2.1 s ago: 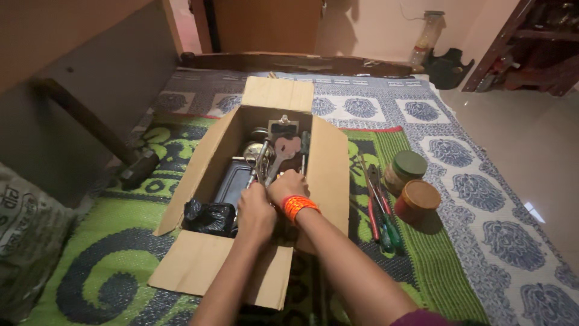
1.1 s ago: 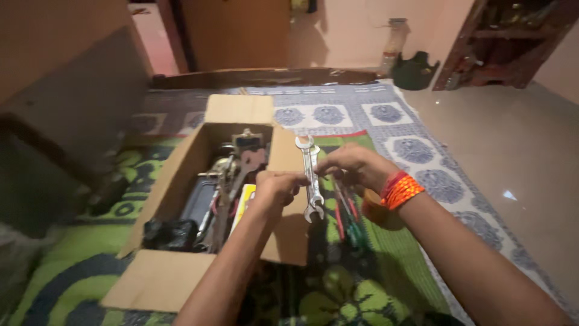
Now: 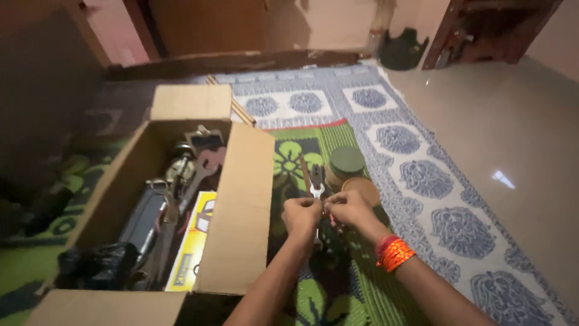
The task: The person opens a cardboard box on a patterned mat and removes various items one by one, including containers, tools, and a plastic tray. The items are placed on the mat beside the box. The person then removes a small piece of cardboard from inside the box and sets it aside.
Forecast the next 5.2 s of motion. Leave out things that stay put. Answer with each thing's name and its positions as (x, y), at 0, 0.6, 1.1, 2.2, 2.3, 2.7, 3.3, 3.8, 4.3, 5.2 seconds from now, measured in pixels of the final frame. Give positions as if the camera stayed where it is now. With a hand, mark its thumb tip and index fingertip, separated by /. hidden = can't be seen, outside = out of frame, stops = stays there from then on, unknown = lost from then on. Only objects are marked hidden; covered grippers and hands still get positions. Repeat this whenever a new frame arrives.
metal scissors: (166, 210) (163, 216) (160, 220) (251, 184) (269, 184) (323, 199) stops
red-handled scissors: (165, 235) (165, 235) (165, 235) (165, 235) (165, 235) (165, 235) (165, 235) (165, 235) (163, 244) (212, 184)
left hand: (319, 200)/(316, 203) (203, 195)/(202, 193) (136, 239)/(112, 244) (238, 223)/(232, 217) (262, 225)/(256, 218) (335, 235)/(321, 224) (320, 237)/(315, 228) (250, 226)/(244, 220) (159, 268)/(138, 255) (207, 206)/(193, 205)
right hand: (326, 206)/(324, 208) (236, 194)/(235, 197) (143, 237)/(152, 240) (230, 201)/(253, 221) (256, 203)/(278, 219) (323, 213)/(338, 222) (327, 212)/(341, 207) (242, 182)/(251, 177) (158, 237)/(156, 239) (196, 186)/(207, 198)

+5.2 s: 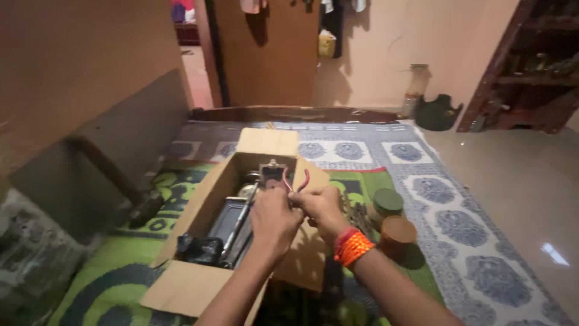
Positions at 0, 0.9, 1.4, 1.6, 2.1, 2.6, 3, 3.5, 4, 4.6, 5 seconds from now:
red-handled scissors: (295, 197) (370, 249) (351, 245) stops
large dark wrench: (255, 221) (255, 221) (255, 221) (255, 221) (255, 221) (251, 227) (247, 226) (304, 198) (368, 235) (367, 246) (354, 245)
left hand: (300, 207)/(289, 206) (379, 255)/(369, 253) (377, 248)/(366, 251) (371, 226)/(360, 231) (245, 226)/(242, 228) (242, 246)/(238, 246) (243, 236)/(229, 236) (310, 203)/(296, 210) (380, 253)/(371, 248) (380, 270)/(371, 262) (358, 235)/(349, 234)
right hand: (292, 195)/(296, 204) (372, 249)/(374, 252) (372, 243)/(374, 242) (366, 224)/(368, 224) (272, 214)/(268, 219) (244, 233)/(247, 238) (244, 226)/(246, 230) (305, 191)/(306, 203) (374, 243)/(372, 250) (374, 257)/(374, 264) (358, 230)/(354, 232)

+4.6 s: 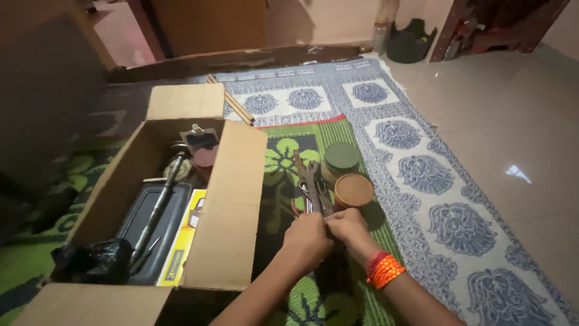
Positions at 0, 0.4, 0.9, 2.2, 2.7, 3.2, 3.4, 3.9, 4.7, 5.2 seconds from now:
large dark wrench: (318, 210) (302, 216) stops
thick steel rod: (157, 210) (157, 210) (157, 210) (137, 208) (233, 204) (314, 220) (322, 221) (313, 227) stops
black plastic bag: (92, 261) (92, 261) (92, 261) (92, 261) (92, 261) (92, 261) (92, 261) (92, 261) (117, 260) (115, 240)
small thin metal tool: (147, 254) (147, 254) (147, 254) (147, 254) (147, 254) (147, 254) (147, 254) (147, 254) (134, 249) (150, 214)
left hand: (329, 241)/(320, 232) (291, 211)/(281, 210) (144, 249)/(135, 252) (125, 207)/(120, 202) (245, 200)/(237, 193) (320, 225)/(321, 223) (326, 231)/(326, 232) (311, 209)/(307, 210) (94, 244)/(95, 235) (88, 268)/(86, 239)
right hand: (325, 223)/(326, 230) (296, 201)/(293, 203) (166, 230)/(169, 240) (151, 197)/(158, 200) (245, 191)/(238, 201) (326, 231)/(326, 232) (332, 229)/(330, 232) (321, 204)/(322, 198) (133, 246)/(130, 242) (148, 227)/(140, 217)

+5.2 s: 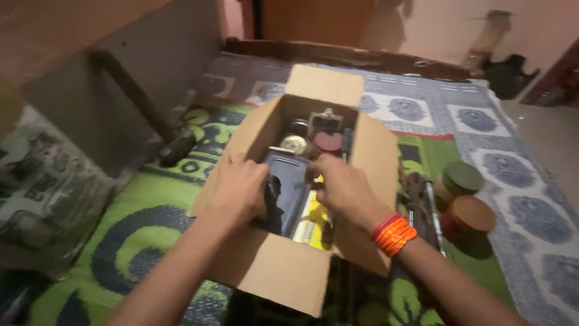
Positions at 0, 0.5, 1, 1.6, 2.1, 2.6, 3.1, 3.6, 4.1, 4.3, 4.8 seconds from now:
black plastic bag: (267, 192) (422, 186) (470, 265) (465, 282) stops
small thin metal tool: (312, 179) (456, 206) (487, 270) (484, 265) hidden hidden hidden hidden hidden hidden hidden
long green-handled screwdriver: (346, 151) hidden hidden hidden hidden hidden hidden hidden (347, 156) (341, 160) (341, 141)
left hand: (256, 209)/(258, 184) (449, 205)/(410, 180) (513, 266)/(471, 235) (486, 222)/(472, 212) (341, 192)/(327, 181) (265, 193)/(268, 186) (283, 161)/(284, 153) (292, 160)/(288, 148) (320, 177)/(315, 170) (326, 186)/(317, 175) (339, 161)/(336, 159)
right hand: (319, 191)/(313, 180) (461, 209)/(466, 208) (495, 271)/(497, 274) (488, 251)/(487, 252) (411, 205)/(409, 208) (304, 183)/(310, 176) (312, 156)/(321, 142) (314, 154)/(342, 116) (318, 150)/(347, 121) (315, 154)/(349, 131) (337, 137)/(347, 135)

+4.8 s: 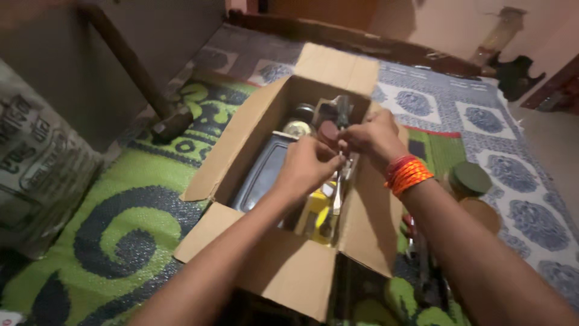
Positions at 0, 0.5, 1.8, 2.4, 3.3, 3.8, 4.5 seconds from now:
long green-handled screwdriver: (342, 136) (435, 189) hidden (427, 202) stops
long metal tool with ring end: hidden hidden hidden (334, 200) (458, 211) (433, 222) (420, 222)
left hand: (341, 158)/(337, 155) (455, 223)/(440, 213) (381, 204)/(367, 196) (323, 203)/(316, 199) (486, 242)/(467, 239) (468, 268)/(453, 267) (455, 254)/(430, 246)
right hand: (339, 131)/(349, 130) (438, 184)/(468, 177) (390, 181)/(400, 175) (322, 175)/(332, 167) (464, 206)/(474, 204) (443, 236)/(445, 232) (454, 216)/(453, 206)

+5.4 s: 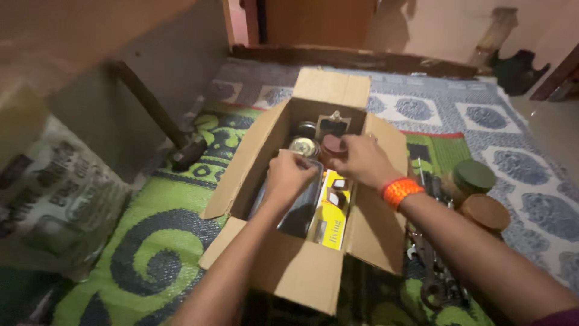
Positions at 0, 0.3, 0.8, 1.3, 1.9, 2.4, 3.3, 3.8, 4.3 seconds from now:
red jar with maroon lid: (333, 149) (338, 147) (339, 148) (454, 134) (524, 252) (537, 248) (525, 252) stops
small clipboard: (333, 127) (333, 127) (333, 127) (333, 127) (333, 127) (333, 127) (333, 127) (337, 130) (370, 113)
left hand: (315, 170)/(304, 167) (320, 151)/(308, 142) (329, 162)/(320, 151) (421, 155)/(405, 117) (533, 281)/(519, 260) (524, 272)/(527, 254) (341, 187)/(336, 176) (322, 122)/(318, 116) (351, 98)/(352, 99)
right hand: (332, 161)/(343, 150) (331, 155)/(352, 144) (331, 159)/(348, 132) (453, 150)/(472, 110) (538, 270)/(542, 233) (543, 252)/(565, 213) (359, 188)/(360, 177) (347, 133)/(352, 119) (393, 108)/(393, 103)

